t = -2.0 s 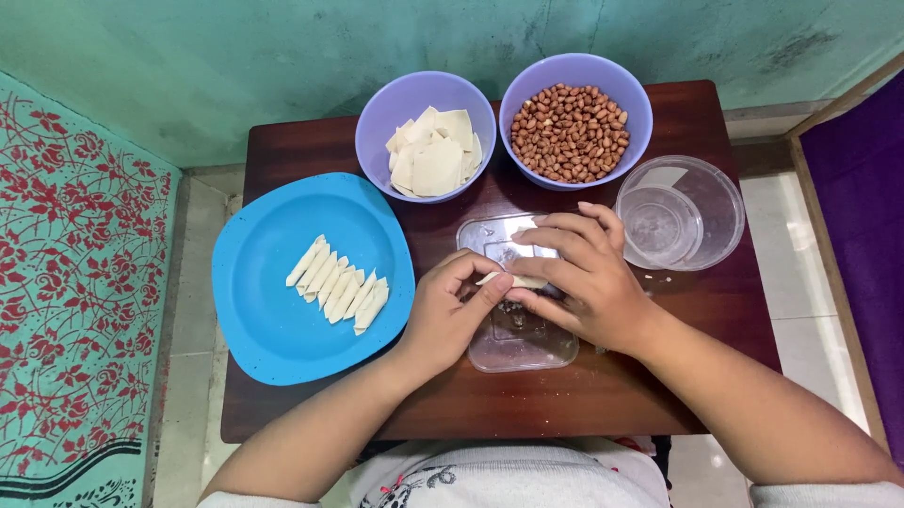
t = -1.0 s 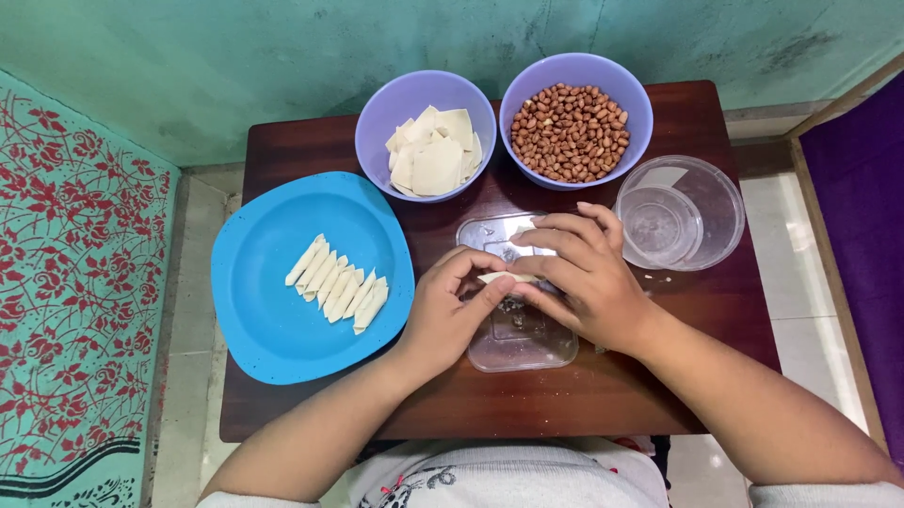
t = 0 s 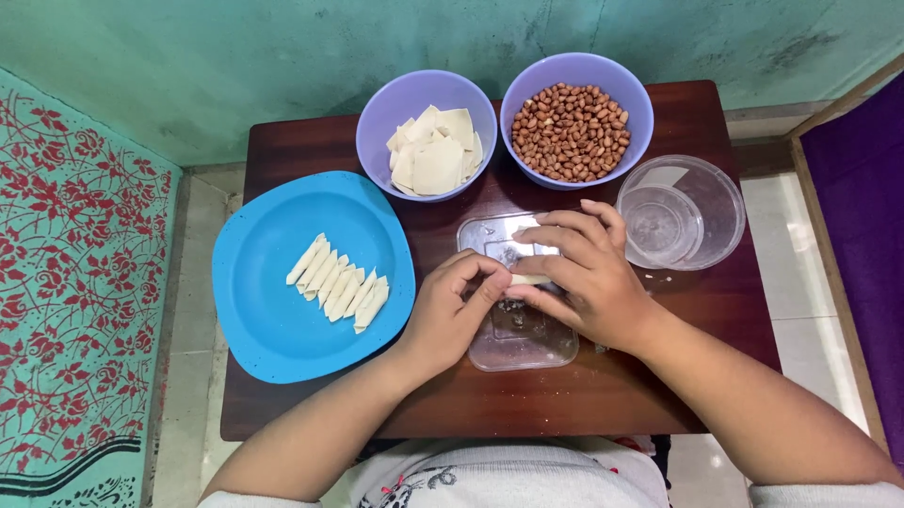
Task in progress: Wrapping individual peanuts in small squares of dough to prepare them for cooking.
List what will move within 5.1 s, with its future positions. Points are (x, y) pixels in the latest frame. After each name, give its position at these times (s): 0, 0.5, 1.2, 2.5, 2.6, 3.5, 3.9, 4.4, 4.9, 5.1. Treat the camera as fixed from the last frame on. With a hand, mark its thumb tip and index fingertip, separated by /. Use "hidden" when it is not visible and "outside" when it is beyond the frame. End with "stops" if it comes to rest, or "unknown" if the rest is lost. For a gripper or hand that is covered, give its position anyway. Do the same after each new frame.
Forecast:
rolled dough wrap: (518, 279) (517, 280) (507, 274) (369, 292) (365, 294) stops
left hand: (505, 273)/(510, 285) (507, 278)/(509, 285) (511, 283)/(505, 274) (368, 309)/(357, 299) (361, 311)/(351, 301) (356, 310)/(348, 305) stops
right hand: (509, 287)/(517, 269) (509, 286)/(519, 269) (514, 278)/(509, 263) (379, 293)/(372, 287) (373, 293)/(368, 286) (366, 297)/(366, 293) (367, 295)/(367, 289) (367, 277)/(362, 276) (366, 285)/(367, 283) (365, 291)/(368, 285)

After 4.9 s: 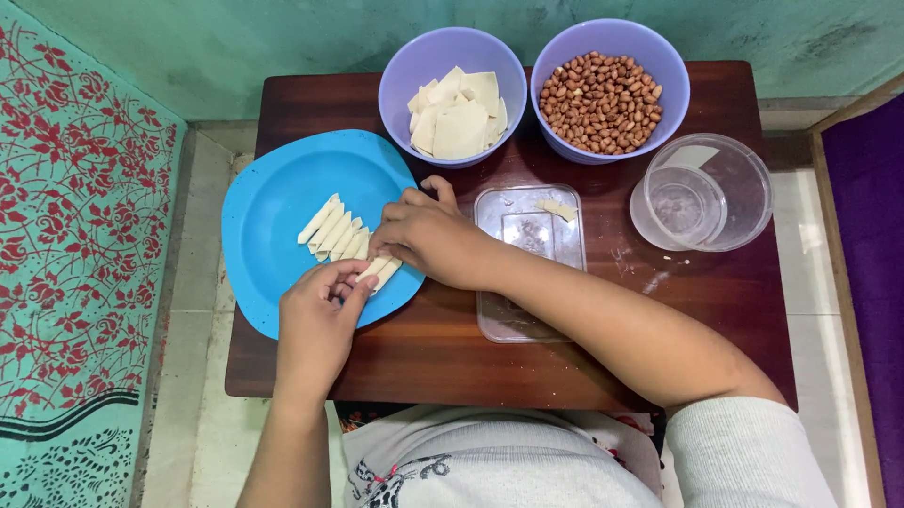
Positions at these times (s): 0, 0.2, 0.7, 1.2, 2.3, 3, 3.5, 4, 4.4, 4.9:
rolled dough wrap: (374, 267) (374, 266) (367, 269) (365, 270) (356, 277) (377, 269) stops
flat dough square: hidden hidden hidden hidden hidden hidden (472, 116) (470, 123) (457, 101) (519, 220)
left hand: (373, 281)/(367, 272) (368, 276)/(365, 272) (367, 276)/(359, 269) (360, 278)/(356, 272) (361, 280)/(354, 269) (380, 252)/(376, 234) (450, 112)/(436, 122) (453, 137)/(457, 119) (435, 105)/(436, 91) (487, 218)/(504, 171)
right hand: (383, 252)/(383, 250) (381, 258)/(384, 252) (384, 264)/(381, 256) (376, 265)/(372, 264) (370, 270)/(373, 264) (442, 186)/(428, 176) (483, 127)/(494, 119) (488, 135)/(489, 128) (474, 104)/(479, 95) (547, 206)/(550, 198)

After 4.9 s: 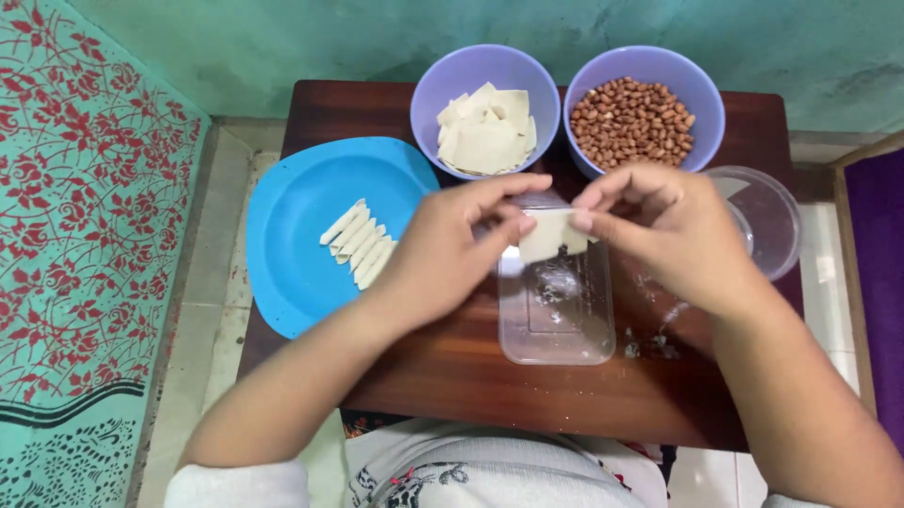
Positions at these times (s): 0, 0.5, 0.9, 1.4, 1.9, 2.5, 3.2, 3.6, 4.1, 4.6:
flat dough square: (551, 234) (558, 262) (561, 273) (565, 281) (562, 287) (557, 283) (567, 283) stops
left hand: (522, 231)/(543, 185) (544, 271)/(564, 238) (536, 267)/(554, 245) (551, 301)/(557, 276) (549, 301)/(549, 281) (552, 307)/(550, 288) (571, 297)/(567, 291) (612, 138)/(605, 148) (605, 120)/(601, 128) (595, 240)/(597, 237)
right hand: (582, 222)/(585, 215) (590, 280)/(577, 264) (561, 318)/(565, 300) (599, 298)/(594, 283) (588, 299)/(583, 291) (579, 317)/(577, 303) (605, 289)/(593, 281) (659, 147)/(650, 138) (638, 144)/(633, 138) (607, 247)/(606, 237)

